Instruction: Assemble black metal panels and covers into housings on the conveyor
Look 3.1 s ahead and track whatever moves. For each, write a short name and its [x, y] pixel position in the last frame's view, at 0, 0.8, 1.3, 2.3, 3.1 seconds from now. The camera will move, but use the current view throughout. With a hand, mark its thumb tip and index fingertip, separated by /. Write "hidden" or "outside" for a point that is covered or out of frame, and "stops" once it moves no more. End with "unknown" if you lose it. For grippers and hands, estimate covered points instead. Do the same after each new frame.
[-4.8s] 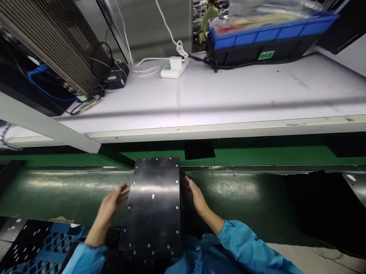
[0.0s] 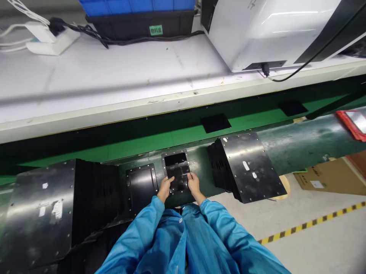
black metal cover plate: [142, 188] [142, 188] [142, 188] [142, 188] [151, 186]
right hand: [189, 173]/[187, 175] [191, 190]/[194, 187] [191, 192]/[195, 190] [182, 156]/[183, 155] [143, 195]/[151, 183]

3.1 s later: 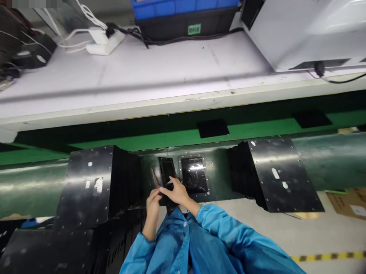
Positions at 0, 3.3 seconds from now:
black metal cover plate: [168, 181] [211, 173]
left hand: [159, 192]/[162, 186] [197, 177]/[196, 172]
right hand: [164, 187]/[171, 177] [201, 180]/[207, 170]

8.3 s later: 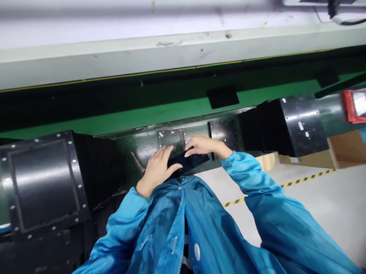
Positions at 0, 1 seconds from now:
glossy black panel: [188, 161] [176, 151]
left hand: [182, 164]/[175, 149] [160, 154]/[162, 154]
right hand: [184, 156]/[185, 155] [181, 151]/[181, 144]

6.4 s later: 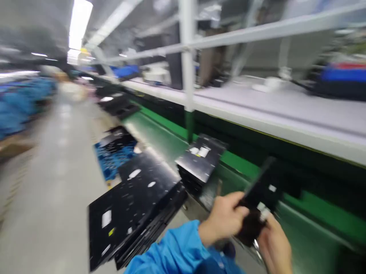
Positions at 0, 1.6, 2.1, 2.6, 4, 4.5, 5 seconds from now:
black metal cover plate: [262, 199] outside outside outside stops
black metal cover plate: [201, 156] [201, 156] [201, 156] [206, 160] [266, 225] [250, 213] [241, 208]
black slotted frame tray: hidden hidden hidden hidden [268, 216] [256, 209] [243, 209]
left hand: [246, 210]/[249, 201] outside outside [199, 153]/[201, 157] [260, 225]/[261, 229] [253, 219]/[249, 209] [238, 209]/[232, 214]
right hand: [268, 221]/[261, 216] outside outside [295, 223]/[289, 224] unknown

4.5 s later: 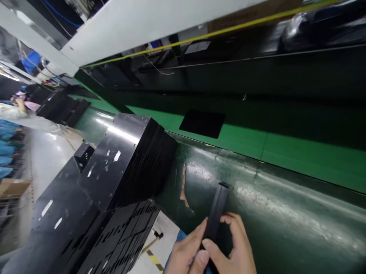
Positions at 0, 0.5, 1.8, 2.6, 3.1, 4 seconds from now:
black metal cover plate: [215, 219] [205, 211] [96, 165] [103, 154] stops
black slotted frame tray: [219, 219] [207, 211] [255, 219] stops
glossy black panel: [202, 123] [202, 123] [202, 123] hidden hidden outside
left hand: [205, 253]/[208, 219] [187, 225]/[187, 227] [76, 142]/[89, 148] [20, 177]/[46, 179] [106, 272]/[133, 226] outside
right hand: [207, 232]/[215, 219] [186, 213]/[203, 215] [290, 212]/[294, 220] unknown

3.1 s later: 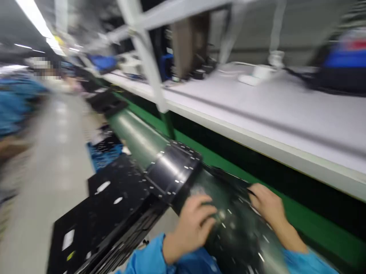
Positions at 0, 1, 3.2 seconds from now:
glossy black panel: hidden outside [241, 244]
left hand: [214, 223]/[217, 213] outside [230, 238]/[221, 238]

